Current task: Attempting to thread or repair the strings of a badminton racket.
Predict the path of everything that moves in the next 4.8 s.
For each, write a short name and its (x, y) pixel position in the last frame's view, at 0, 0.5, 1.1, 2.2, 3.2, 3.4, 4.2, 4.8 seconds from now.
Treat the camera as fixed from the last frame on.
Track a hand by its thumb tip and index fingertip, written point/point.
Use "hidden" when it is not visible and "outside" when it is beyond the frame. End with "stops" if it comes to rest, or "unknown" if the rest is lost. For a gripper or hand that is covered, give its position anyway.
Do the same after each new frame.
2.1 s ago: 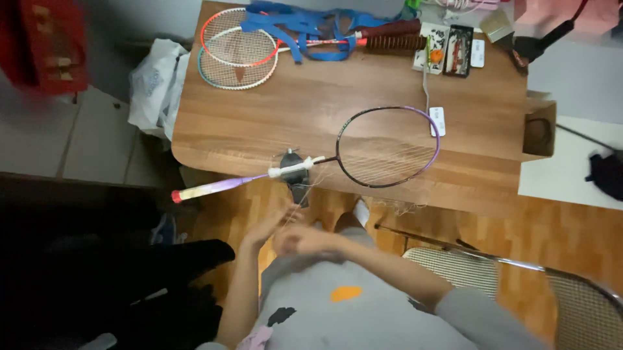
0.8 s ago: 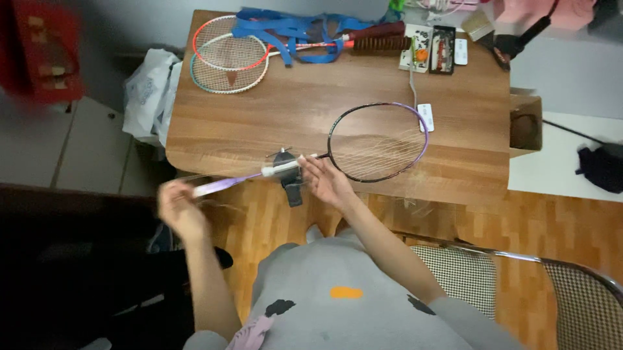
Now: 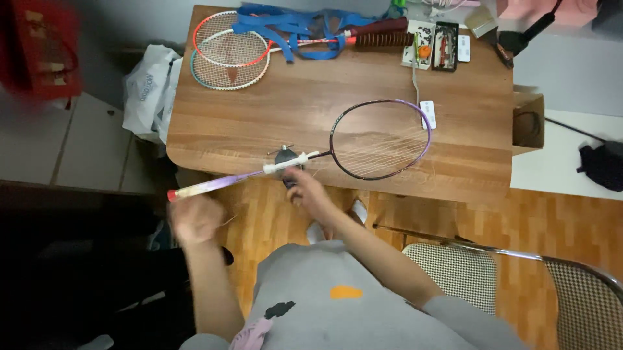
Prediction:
thin white racket string: (294, 185) (303, 181) (314, 173) (411, 190) (471, 181) (444, 168) (463, 176) (429, 144)
left hand: (176, 200)/(184, 221) (268, 195)/(279, 201) (283, 178)/(292, 184) (312, 197)/(312, 208) (284, 200)/(289, 195) (254, 197)/(259, 204) (257, 201)/(263, 212) (283, 199)/(282, 198)
right hand: (294, 172)/(287, 174) (286, 223)/(282, 226) (344, 181)/(335, 190) (513, 181)/(521, 175) (531, 177)/(530, 175) (454, 142)/(451, 142) (518, 146)/(519, 146) (439, 123)/(439, 120)

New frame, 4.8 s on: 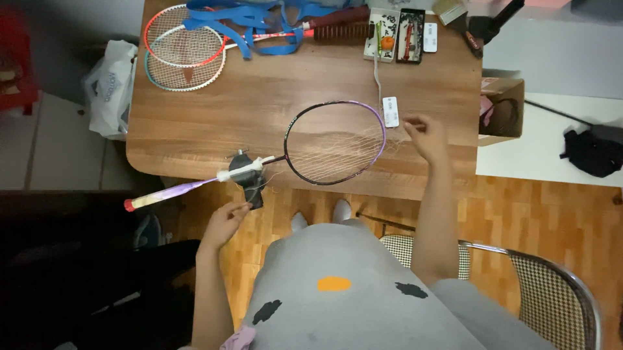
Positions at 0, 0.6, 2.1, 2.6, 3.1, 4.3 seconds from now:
left hand: (247, 208)/(248, 206) (348, 150)/(351, 149) (382, 124)/(378, 120) (384, 121)/(383, 114) (380, 122)/(381, 117) (378, 120)/(377, 121)
right hand: (405, 123)/(406, 119) (389, 128)/(385, 127) (385, 129)/(384, 127) (391, 123)/(385, 125) (391, 121)/(386, 121) (386, 124)/(385, 120)

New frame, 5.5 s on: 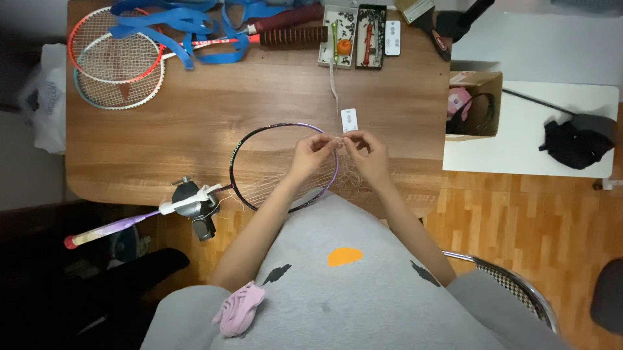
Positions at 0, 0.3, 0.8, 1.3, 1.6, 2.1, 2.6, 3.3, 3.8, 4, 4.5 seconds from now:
thin white racket string: (350, 171) (351, 170) (349, 169) (348, 168) (347, 168) (350, 168) (352, 168) (349, 168) (350, 162) (379, 160) (366, 150)
right hand: (345, 140)/(344, 136) (344, 140)/(343, 135) (343, 143)/(340, 137) (352, 143)/(347, 138) (350, 144)/(343, 139) (352, 143)/(347, 138) (349, 146)/(347, 141) (351, 139)/(350, 137) (347, 151)/(345, 146) (397, 135)/(396, 137) (382, 128)/(388, 124)

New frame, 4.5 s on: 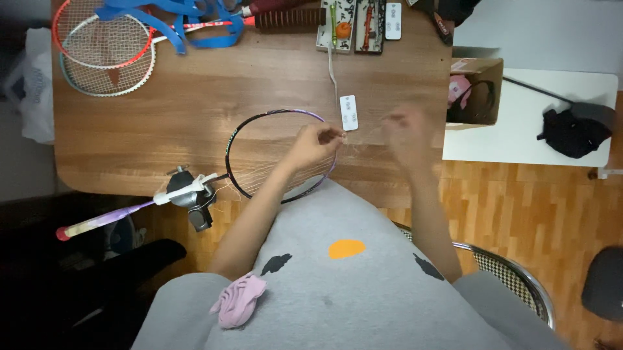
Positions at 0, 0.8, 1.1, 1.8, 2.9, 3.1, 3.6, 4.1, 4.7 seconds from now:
thin white racket string: (368, 144) (379, 129) (381, 131) (356, 145) (361, 152) (360, 148) (379, 160) (379, 155) (376, 154)
left hand: (339, 140)/(343, 134) (338, 137)/(341, 129) (338, 140)/(343, 129) (339, 144)/(339, 132) (345, 134)/(350, 124) (339, 134)/(343, 125) (355, 137)/(354, 132) (354, 133)/(355, 128) (354, 132)/(356, 130)
right hand: (384, 122)/(391, 117) (346, 141)/(344, 137) (343, 140)/(344, 133) (363, 132)/(367, 127) (360, 141)/(372, 109) (353, 134)/(353, 129) (370, 139)/(368, 128) (392, 123)/(393, 117) (360, 136)/(366, 133)

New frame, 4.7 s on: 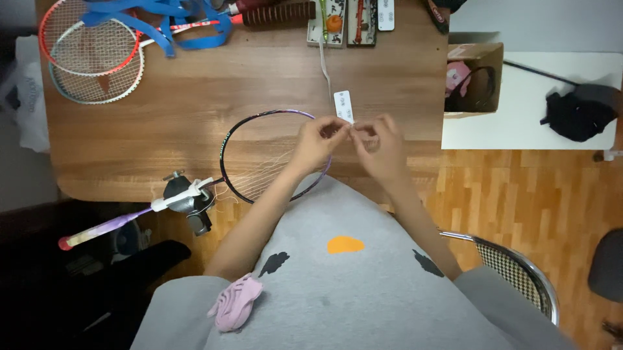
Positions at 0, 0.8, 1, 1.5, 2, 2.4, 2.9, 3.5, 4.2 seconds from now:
left hand: (347, 129)/(349, 127) (352, 133)/(347, 132) (355, 138)/(345, 137) (364, 135)/(353, 136) (357, 136)/(362, 127) (356, 135)/(358, 129) (359, 136)/(356, 133) (355, 133)/(354, 131) (352, 138)/(354, 138)
right hand: (353, 133)/(359, 130) (374, 126)/(379, 129) (412, 111)/(413, 122) (410, 141)/(407, 144) (379, 127)/(368, 130) (370, 131)/(368, 127) (380, 122)/(375, 125) (366, 128)/(363, 121) (371, 129)/(366, 124)

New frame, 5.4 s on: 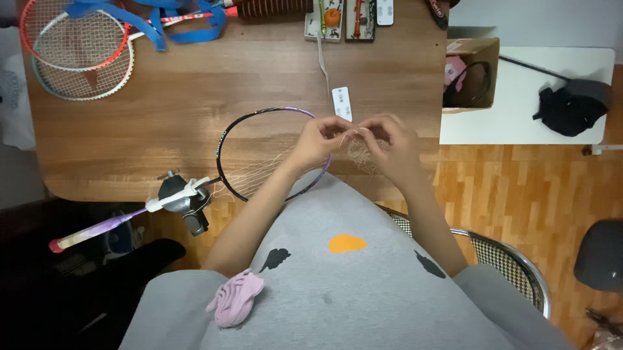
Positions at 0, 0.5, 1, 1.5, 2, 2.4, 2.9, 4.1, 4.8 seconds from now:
right hand: (362, 131)/(363, 125) (359, 132)/(361, 127) (365, 131)/(362, 124) (361, 133)/(361, 127) (365, 132)/(362, 128) (362, 134)/(362, 127) (361, 137)/(363, 130) (361, 135)/(362, 134) (380, 139)/(381, 141)

